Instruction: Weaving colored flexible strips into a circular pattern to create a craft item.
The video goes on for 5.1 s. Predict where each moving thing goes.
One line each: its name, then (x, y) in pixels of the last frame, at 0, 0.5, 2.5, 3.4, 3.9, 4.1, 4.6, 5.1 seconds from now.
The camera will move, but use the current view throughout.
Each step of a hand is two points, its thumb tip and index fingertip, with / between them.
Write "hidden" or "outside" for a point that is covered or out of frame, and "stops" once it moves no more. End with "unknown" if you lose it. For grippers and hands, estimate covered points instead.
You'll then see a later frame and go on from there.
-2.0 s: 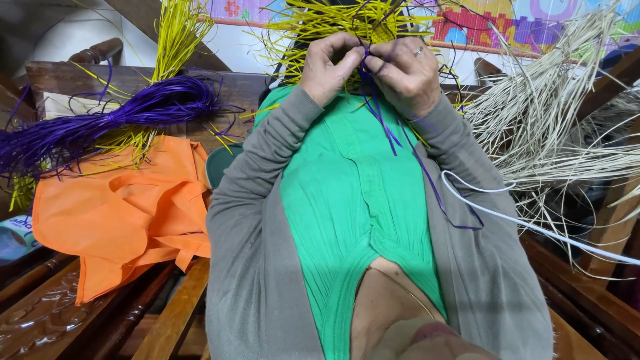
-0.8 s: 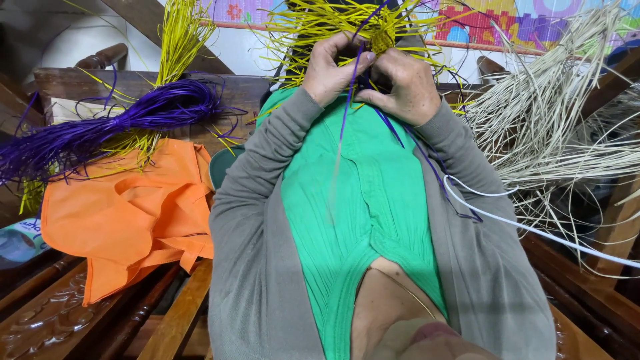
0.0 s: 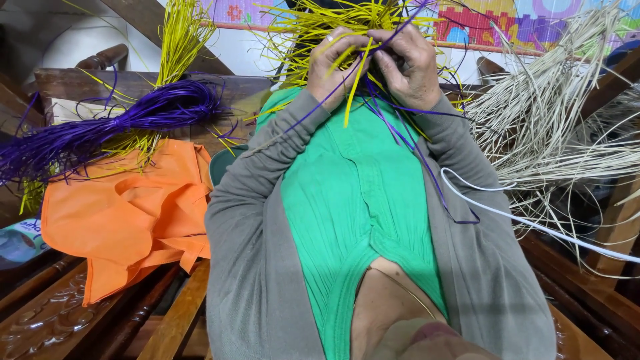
yellow and purple woven craft piece: (368, 42) (367, 40) (361, 47) (352, 36) (354, 35) stops
left hand: (372, 55)/(374, 45) (365, 48)/(359, 50) (352, 51)/(345, 61) (354, 53)/(353, 54) (354, 44)/(360, 41) (357, 43)/(358, 46) (355, 42)/(356, 40) (356, 45)/(360, 37)
right hand: (378, 49)/(372, 34) (399, 38)/(404, 37) (398, 53)/(403, 42) (354, 42)/(359, 33) (363, 56)/(359, 54) (364, 58)/(356, 54) (359, 32)/(364, 19) (359, 39)/(362, 30)

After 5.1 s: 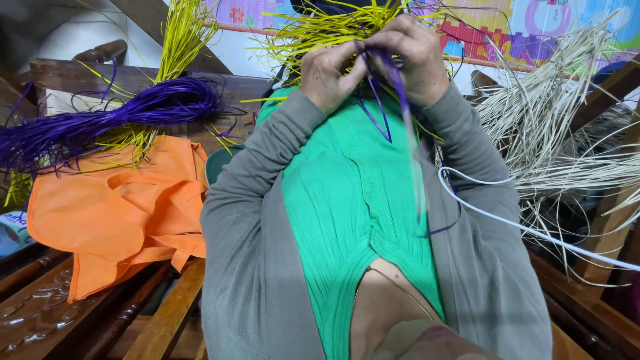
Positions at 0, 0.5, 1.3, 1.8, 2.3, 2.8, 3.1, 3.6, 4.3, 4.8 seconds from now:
yellow and purple woven craft piece: (364, 42) (370, 43) (372, 43) (368, 43) (367, 45) (375, 46) (377, 47) (376, 56) (372, 55) (365, 49)
left hand: (363, 55)/(367, 48) (367, 56)/(367, 52) (364, 53)/(366, 54) (367, 61)/(369, 55) (372, 69)/(365, 63) (364, 61)/(367, 60) (365, 56)/(366, 58) (364, 70)/(359, 69) (344, 63)/(352, 57) (353, 60)/(354, 64)
right hand: (367, 50)/(370, 42) (375, 67)/(373, 59) (369, 63)/(373, 60) (370, 51)/(371, 47) (367, 55)/(358, 58) (399, 54)/(400, 52) (415, 63)/(404, 60) (374, 106)/(358, 98) (390, 83)/(392, 68) (362, 63)/(361, 56)

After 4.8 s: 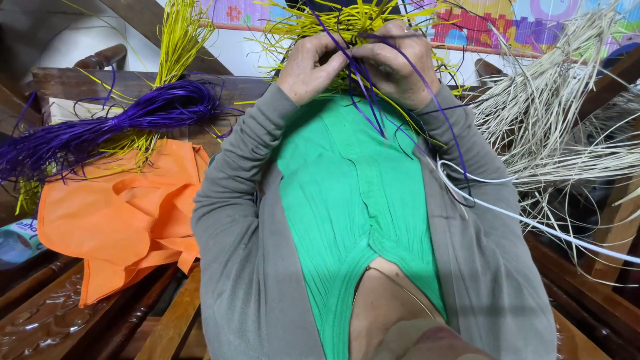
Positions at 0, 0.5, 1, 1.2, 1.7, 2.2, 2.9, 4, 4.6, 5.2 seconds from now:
yellow and purple woven craft piece: (358, 42) (359, 40) (367, 43) (372, 44) (363, 41) (357, 39) (356, 39) (361, 39) (366, 38) (370, 41)
left hand: (346, 54)/(348, 57) (350, 53)/(345, 63) (360, 55)/(350, 63) (364, 57)/(350, 62) (353, 56)/(348, 63) (352, 60)/(339, 68) (355, 57)/(349, 62) (361, 56)/(363, 53) (357, 48)/(358, 52) (365, 45)/(362, 47)
right hand: (355, 56)/(353, 50) (353, 59)/(351, 55) (379, 70)/(377, 58) (401, 85)/(398, 77) (368, 61)/(369, 43) (359, 46)/(361, 41) (360, 41)/(355, 39) (370, 46)/(361, 44) (366, 58)/(366, 58) (356, 95)/(362, 89)

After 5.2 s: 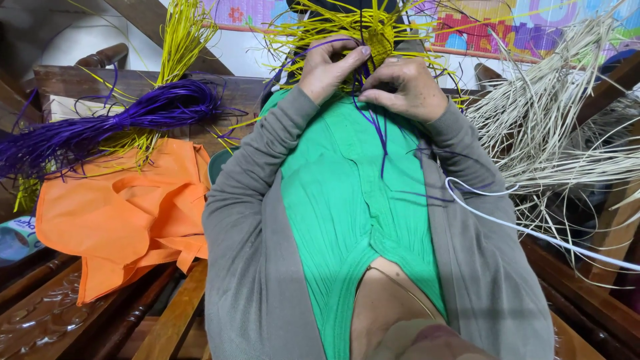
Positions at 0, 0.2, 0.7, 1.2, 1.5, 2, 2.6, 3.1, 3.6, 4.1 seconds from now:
yellow and purple woven craft piece: (372, 46) (373, 46) (369, 45) (372, 50) (364, 53) (358, 47) (352, 42) (352, 41) (355, 42) (358, 42)
left hand: (367, 49)/(364, 52) (368, 50)/(365, 45) (367, 56)/(372, 49) (366, 50)/(358, 53) (354, 62)/(351, 70) (346, 56)/(346, 51) (346, 59)/(337, 64) (344, 52)/(349, 48) (352, 51)/(350, 57) (353, 52)/(348, 58)
right hand: (358, 99)/(363, 93) (359, 87)/(365, 83) (372, 50)/(370, 37) (369, 77)/(363, 71) (341, 112)/(324, 100) (373, 59)/(372, 47) (351, 48)/(347, 41) (359, 43)/(358, 45) (358, 57)/(357, 60) (359, 40)/(360, 35)

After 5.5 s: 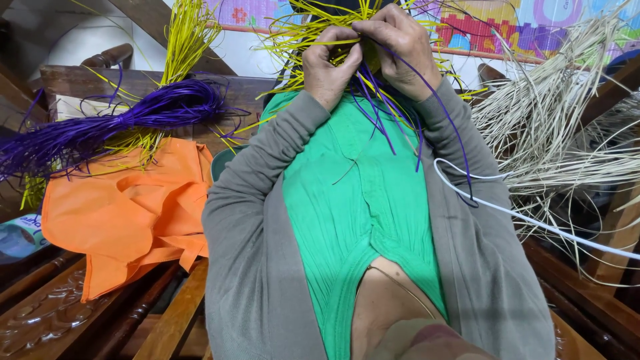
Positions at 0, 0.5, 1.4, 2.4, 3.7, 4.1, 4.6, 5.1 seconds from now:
yellow and purple woven craft piece: (362, 38) (363, 41) (360, 47) (356, 35) (369, 38) (381, 38) (383, 36) (386, 35)
left hand: (358, 44)/(357, 40) (354, 38)/(350, 41) (348, 59)/(345, 62) (346, 44)/(343, 41) (361, 52)/(366, 50) (372, 51)/(364, 42) (375, 49)/(383, 44) (378, 44)/(376, 49)
right hand: (371, 34)/(356, 24) (376, 38)/(379, 37) (361, 59)/(356, 53) (359, 40)/(357, 43) (371, 53)/(370, 47) (386, 56)/(383, 56) (381, 51)/(380, 47) (373, 64)/(374, 61)

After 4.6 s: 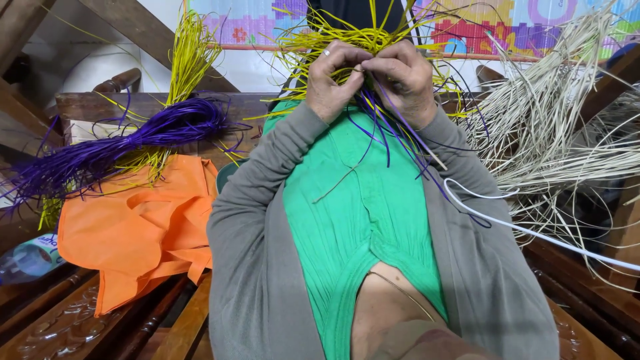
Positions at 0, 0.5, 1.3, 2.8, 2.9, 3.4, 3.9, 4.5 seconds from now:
yellow and purple woven craft piece: (368, 52) (370, 51) (367, 55) (357, 56) (355, 57) (354, 57) (359, 58) (360, 61)
left hand: (362, 65)/(368, 60) (365, 59)/(364, 65) (358, 74)/(350, 56) (350, 72)/(351, 74) (348, 71)/(355, 71) (351, 73)/(349, 78) (349, 70)/(354, 69) (345, 71)/(348, 77)
right hand: (367, 66)/(366, 63) (359, 79)/(360, 77) (373, 72)/(376, 57) (354, 60)/(354, 53) (356, 64)/(357, 63) (359, 57)/(352, 56) (366, 60)/(375, 48) (358, 92)/(362, 88)

